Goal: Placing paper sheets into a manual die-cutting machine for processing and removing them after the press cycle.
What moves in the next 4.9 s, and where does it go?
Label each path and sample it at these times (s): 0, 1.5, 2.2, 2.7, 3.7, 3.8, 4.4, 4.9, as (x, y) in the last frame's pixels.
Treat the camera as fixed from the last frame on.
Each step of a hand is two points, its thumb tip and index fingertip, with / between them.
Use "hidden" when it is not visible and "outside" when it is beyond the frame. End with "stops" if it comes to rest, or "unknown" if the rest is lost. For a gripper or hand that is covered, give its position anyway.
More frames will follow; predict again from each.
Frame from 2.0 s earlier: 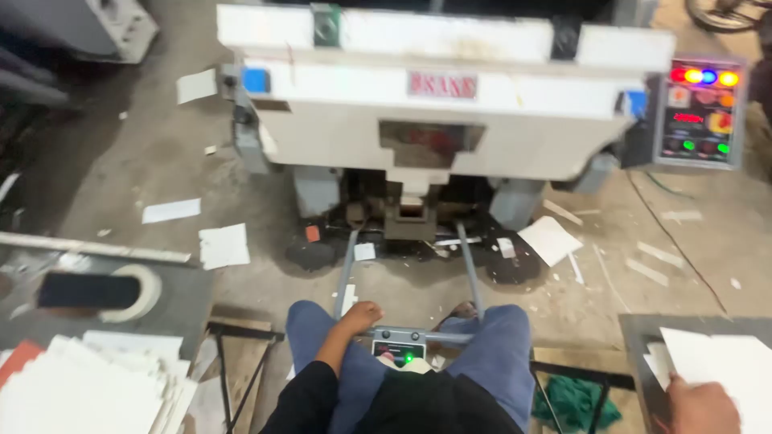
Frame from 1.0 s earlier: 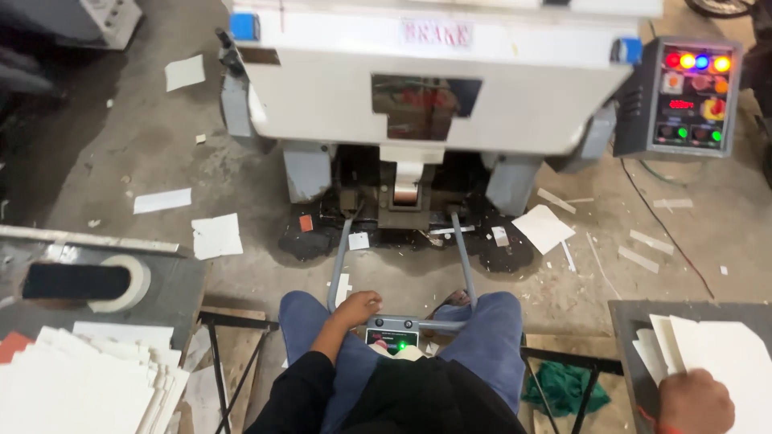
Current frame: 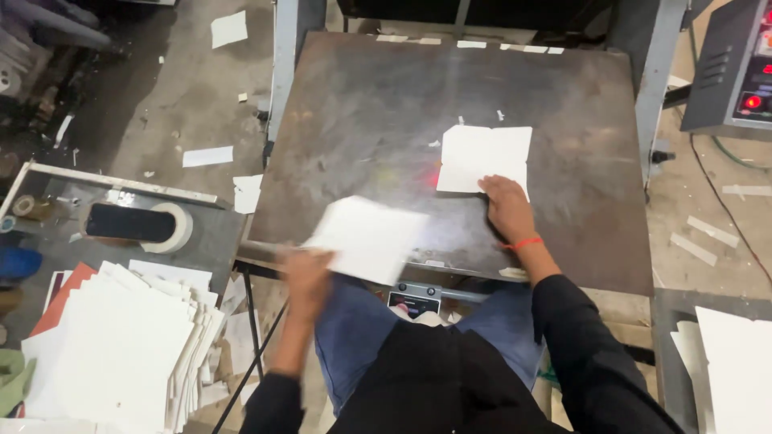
white paper sheet: (365, 240) (91, 327) (91, 327) (91, 327) (91, 327) hidden hidden hidden
white paper sheet: (485, 159) hidden hidden hidden (219, 269) (102, 327) stops
white paper sheet: (741, 368) (741, 368) (765, 385) (770, 368) (471, 150) (470, 149) (473, 148) (508, 48)
left hand: (324, 267)/(334, 256) (404, 277)/(401, 273) (402, 276)/(398, 274) (395, 259)/(393, 264) (194, 299)/(203, 279) (125, 370)/(132, 358) (288, 289)/(283, 275) (392, 282)/(372, 272)
right hand: (496, 195)/(482, 182) (709, 329)/(740, 342) (681, 396)/(694, 393) (714, 406)/(714, 404) (491, 186)/(475, 174) (488, 184)/(475, 175) (459, 176)/(472, 148) (575, 206)/(583, 183)

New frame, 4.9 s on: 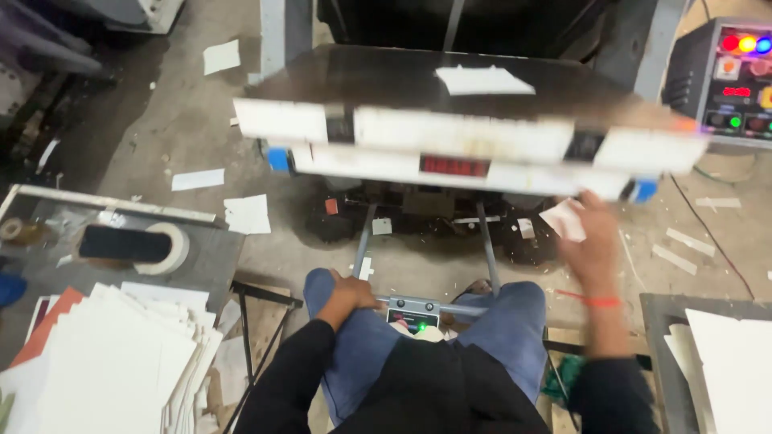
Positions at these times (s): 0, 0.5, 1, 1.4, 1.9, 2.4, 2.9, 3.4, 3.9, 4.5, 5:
white paper sheet: (485, 81) (485, 81) (485, 81) (485, 81) (485, 81) (335, 269) (89, 389) (108, 355) stops
white paper sheet: (736, 369) (736, 369) (765, 374) (753, 379) (674, 248) (453, 175) (441, 171) (458, 127) hidden hidden hidden
white paper sheet: hidden hidden hidden hidden (704, 354) (704, 354) (704, 354) (704, 354) (704, 354) (739, 385) (745, 360)
left hand: (385, 307)/(364, 298) (384, 316)/(377, 310) (398, 308)/(381, 306) (421, 328)/(416, 321) (476, 222)/(478, 213) (292, 297)/(302, 282) (158, 413)/(112, 424) (331, 278)/(326, 271) (387, 299)/(385, 295) (390, 284)/(386, 285) (394, 290)/(393, 289)
right hand: (557, 223)/(562, 201) (646, 366)/(705, 385) (696, 396)/(715, 390) (714, 404)/(718, 397) (654, 300)/(672, 278) (471, 206)/(459, 199) (457, 209)/(452, 196) (445, 154)/(449, 120) (654, 313)/(683, 319) (686, 413)/(719, 431) (703, 380)/(702, 375)

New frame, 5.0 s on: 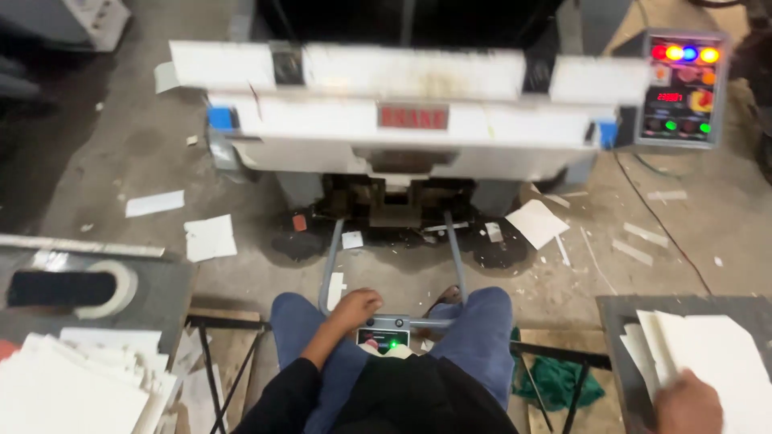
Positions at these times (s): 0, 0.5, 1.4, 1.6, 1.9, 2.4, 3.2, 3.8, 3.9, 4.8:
white paper sheet: hidden (436, 180) (63, 414) (91, 389) (91, 389) (91, 389) (91, 389) (91, 389) (91, 389) hidden
white paper sheet: (712, 362) (499, 194) (412, 181) (417, 184) (422, 143) hidden hidden (432, 153) (432, 153) (66, 413)
white paper sheet: hidden (652, 342) (652, 342) (652, 342) (652, 342) (652, 342) (715, 357) (670, 246) (584, 201) (407, 180)
left hand: (380, 304)/(379, 303) (456, 249)/(442, 212) outside (216, 373)/(205, 363) (371, 316)/(362, 309) (388, 309)/(384, 311) (380, 313)/(374, 314) (447, 273)/(447, 272) (458, 227)/(456, 223) outside
right hand: (687, 379)/(687, 374) (518, 237)/(509, 219) (435, 220)/(432, 202) (426, 213)/(429, 193) (412, 172)/(418, 147) (671, 383)/(694, 410) (691, 388)/(700, 398) (685, 301)/(683, 281) (606, 246)/(608, 223) (447, 211)/(435, 203)

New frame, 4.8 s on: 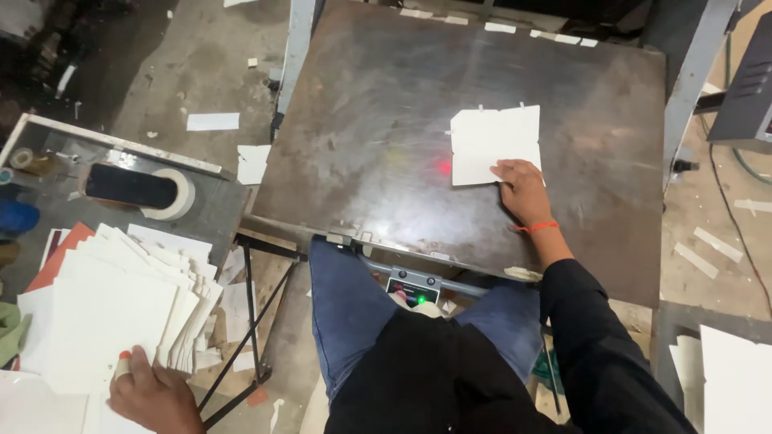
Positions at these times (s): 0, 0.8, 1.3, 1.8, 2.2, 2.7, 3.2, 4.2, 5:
white paper sheet: (109, 319) (137, 302) (137, 302) (137, 302) (137, 302) (137, 302) (137, 302) hidden hidden
white paper sheet: (496, 145) (563, 100) (563, 100) (563, 100) (563, 100) (563, 100) (405, 199) (116, 296) (116, 296)
white paper sheet: (739, 381) (739, 381) (739, 381) outside outside (752, 209) (503, 135) (501, 104) hidden
left hand: (151, 376)/(146, 359) (360, 246)/(353, 238) (416, 313)/(398, 302) (395, 256)/(389, 250) (410, 286)/(405, 282) (510, 209)/(510, 207) (361, 244)/(372, 230) (360, 270)/(360, 246) (399, 265)/(396, 265)
right hand: (503, 180)/(492, 169) (518, 152)/(523, 135) (718, 377)/(746, 411) (713, 402)/(737, 408) (722, 404)/(731, 421) (702, 272)/(717, 245) (514, 179)/(497, 163) (488, 129)/(502, 104) (674, 389)/(713, 415)

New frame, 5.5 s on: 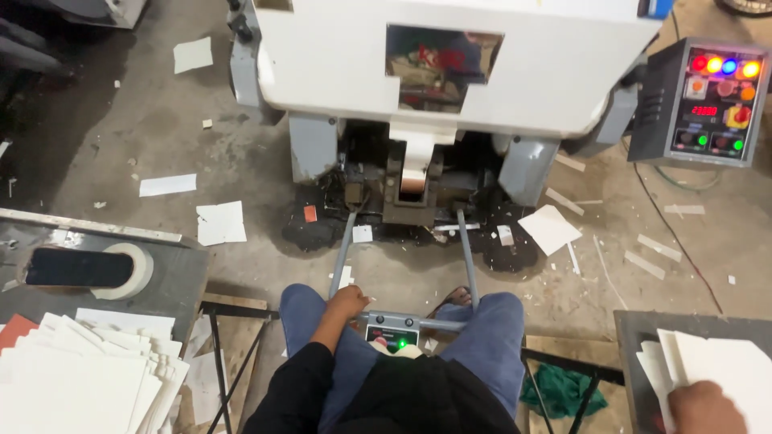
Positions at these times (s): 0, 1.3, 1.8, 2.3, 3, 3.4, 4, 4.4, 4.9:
white paper sheet: hidden (262, 268) (67, 395) stops
white paper sheet: (721, 371) (444, 174) (440, 179) (456, 135) hidden hidden (477, 72) (439, 151) (231, 284)
white paper sheet: hidden (701, 365) (701, 365) (701, 365) (701, 365) (723, 364) outside (499, 165) (435, 175)
left hand: (370, 299)/(362, 299) (229, 330)/(234, 305) (144, 433)/outside (380, 323)/(365, 313) (382, 308)/(376, 307) (381, 301)/(376, 301) (407, 293)/(408, 287) (457, 220)/(448, 193) (198, 336)/(204, 316)
right hand: (660, 420)/(681, 405) (466, 207)/(450, 198) (437, 224)/(441, 194) (441, 179)/(449, 149) (658, 391)/(695, 395) unknown

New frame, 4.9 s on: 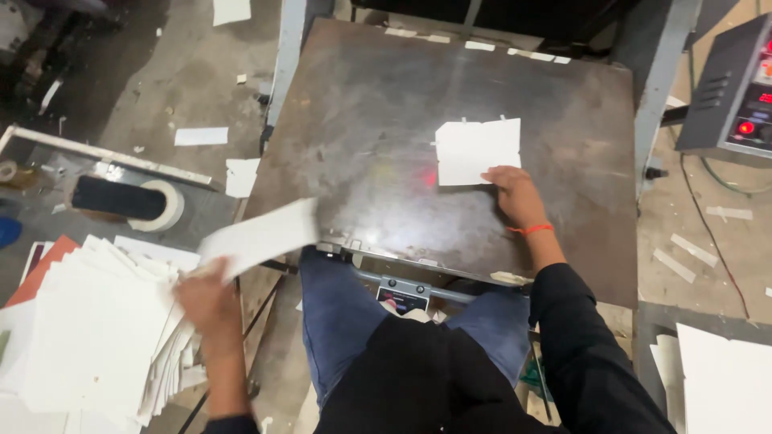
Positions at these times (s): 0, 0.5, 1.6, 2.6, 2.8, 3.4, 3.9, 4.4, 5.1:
white paper sheet: (256, 239) (86, 331) (130, 304) (130, 304) (130, 304) (130, 304) (130, 304) (130, 304) hidden
white paper sheet: (478, 152) (466, 153) hidden hidden (546, 47) (457, 230) (453, 217) (453, 217) (396, 203)
white paper sheet: (727, 380) (727, 380) (727, 380) (767, 410) outside (513, 180) (517, 167) (598, 180) outside
left hand: (220, 284)/(227, 266) (157, 362)/(145, 358) outside (472, 373)/(489, 385) (523, 319)/(494, 305) (436, 290)/(447, 252) (392, 271)/(387, 264) (507, 294)/(510, 289) (350, 208)/(365, 201)
right hand: (502, 183)/(484, 175) (469, 192)/(473, 171) (710, 415)/(735, 421) (704, 405)/(710, 424) outside (503, 225)/(501, 216) (503, 220)/(505, 201) (599, 240)/(583, 223) (698, 393)/(730, 397)

